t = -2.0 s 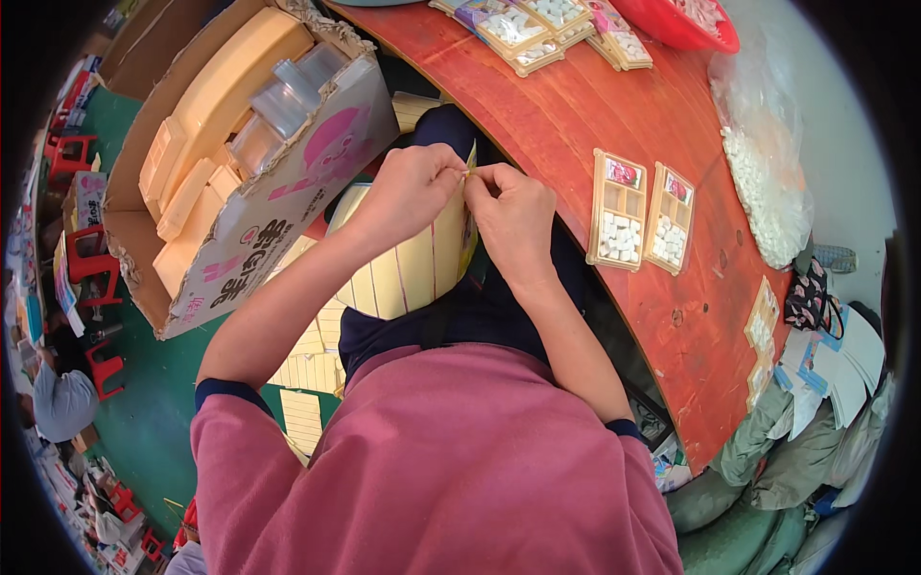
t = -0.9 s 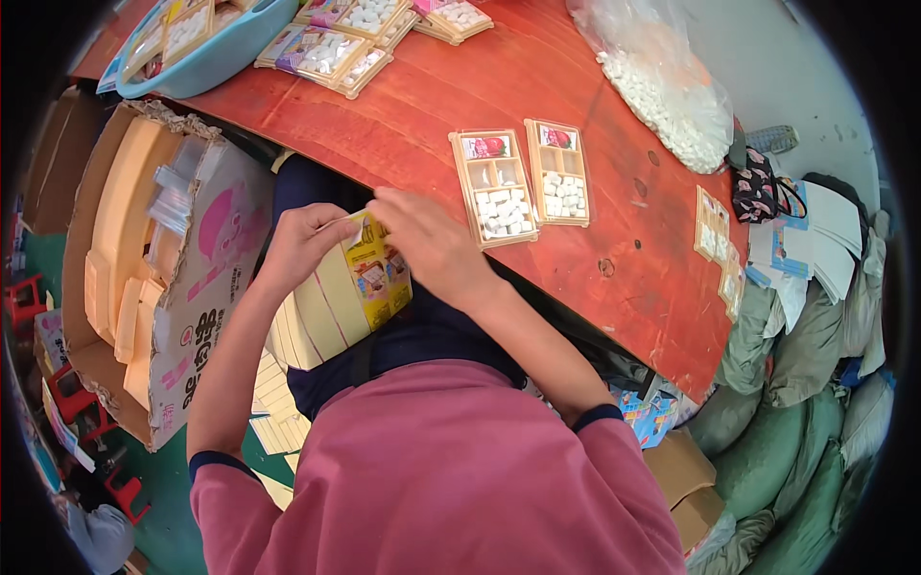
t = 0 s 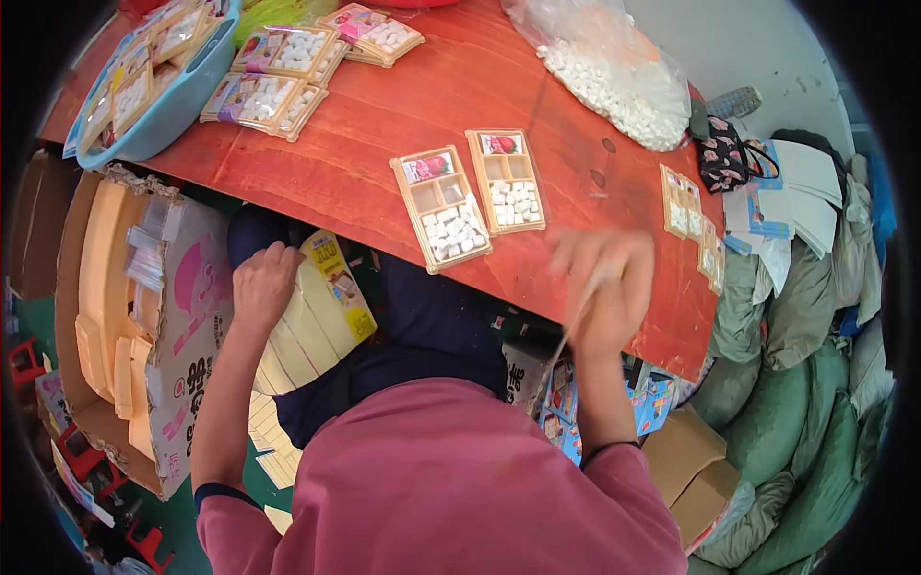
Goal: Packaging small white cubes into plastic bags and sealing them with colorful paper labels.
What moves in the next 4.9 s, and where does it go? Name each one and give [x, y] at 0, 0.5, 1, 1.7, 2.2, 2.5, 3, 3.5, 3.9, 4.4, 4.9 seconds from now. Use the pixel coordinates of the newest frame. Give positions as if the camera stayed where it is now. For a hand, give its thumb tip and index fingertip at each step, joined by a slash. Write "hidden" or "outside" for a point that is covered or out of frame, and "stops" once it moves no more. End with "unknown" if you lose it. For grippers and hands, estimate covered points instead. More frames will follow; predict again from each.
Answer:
pale yellow sticker backing sheet: [305, 323] [302, 309] [302, 309] [302, 309] [302, 309] [302, 309] [302, 309] [302, 309] [302, 309] [305, 327] [291, 336]
yellow printed label strip: [573, 328] [504, 173] [456, 175] [443, 198] [378, 232] [383, 233] [375, 228] [418, 197] [282, 42] [373, 134] [373, 134]
yellow printed label strip: [341, 285] hidden hidden hidden hidden hidden hidden hidden hidden [345, 263] [324, 285]
beige tray of white cubes: [440, 208] [440, 208] [440, 208] [441, 216] [376, 250] [380, 251] [377, 241] [423, 213] [291, 48] [385, 136] [385, 136]
left hand: [295, 260]/[287, 262] [414, 282]/[425, 249] [349, 188]/[407, 167] [397, 206]/[383, 192] [333, 243]/[337, 243] [354, 247]/[351, 248] [339, 247]/[350, 239] [380, 199]/[399, 199] [271, 72]/[273, 70] [296, 268]/[286, 253] [283, 260]/[282, 256]
right hand: [604, 255]/[598, 258] [563, 137]/[550, 138] [527, 141]/[530, 142] [481, 189]/[507, 178] [415, 217]/[440, 199] [417, 224]/[443, 207] [420, 197]/[429, 199] [413, 195]/[405, 199] [359, 290]/[365, 290] [338, 328]/[334, 317] [313, 286]/[307, 271]

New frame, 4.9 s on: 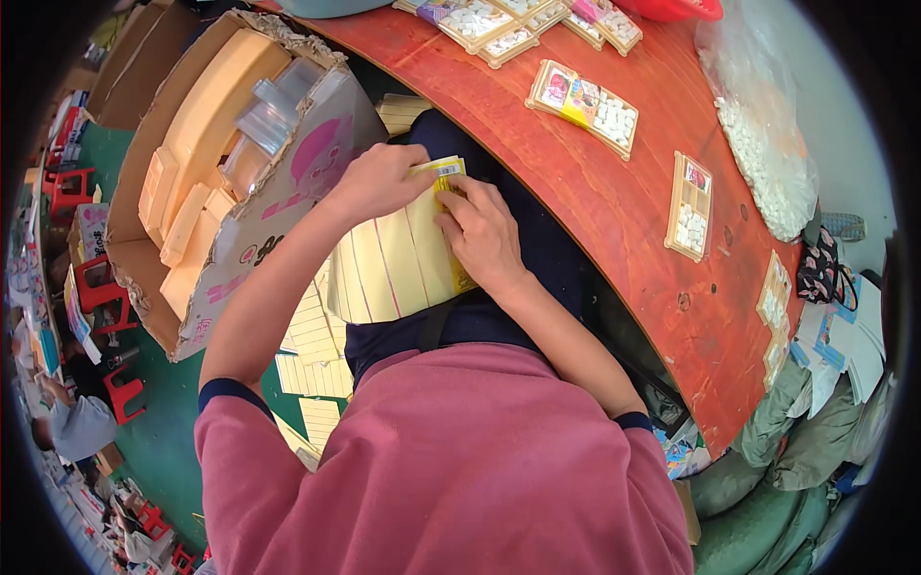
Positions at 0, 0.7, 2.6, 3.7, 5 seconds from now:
pale yellow sticker backing sheet: [396, 252] [417, 264] hidden hidden hidden
yellow printed label strip: [455, 216] [473, 237] [706, 181] [670, 169] [672, 198]
beige tray of white cubes: [689, 207] [689, 207] [689, 207] [664, 219] [622, 223]
left hand: [423, 175]/[420, 171] [462, 185]/[459, 184] [273, 295]/[265, 270] [627, 262]/[648, 237] [573, 273]/[600, 256]
right hand: [446, 212]/[446, 195] [479, 190]/[480, 191] [727, 216]/[740, 209] [696, 208]/[697, 202] [704, 222]/[705, 212]

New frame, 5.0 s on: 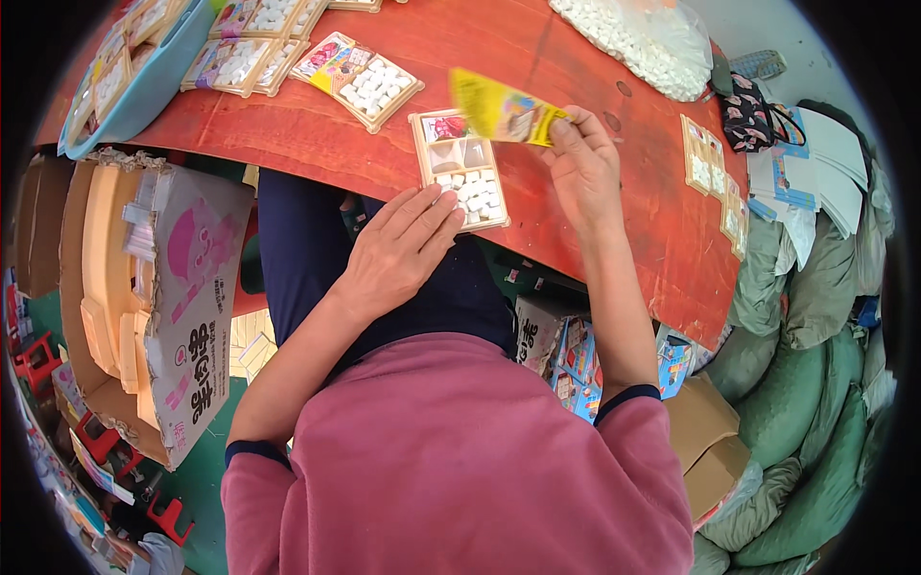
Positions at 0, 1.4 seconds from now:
yellow printed label strip: [511, 114] [469, 147]
left hand: [437, 243]/[455, 214] [412, 142]/[401, 135]
right hand: [559, 121]/[559, 110] [522, 127]/[538, 125]

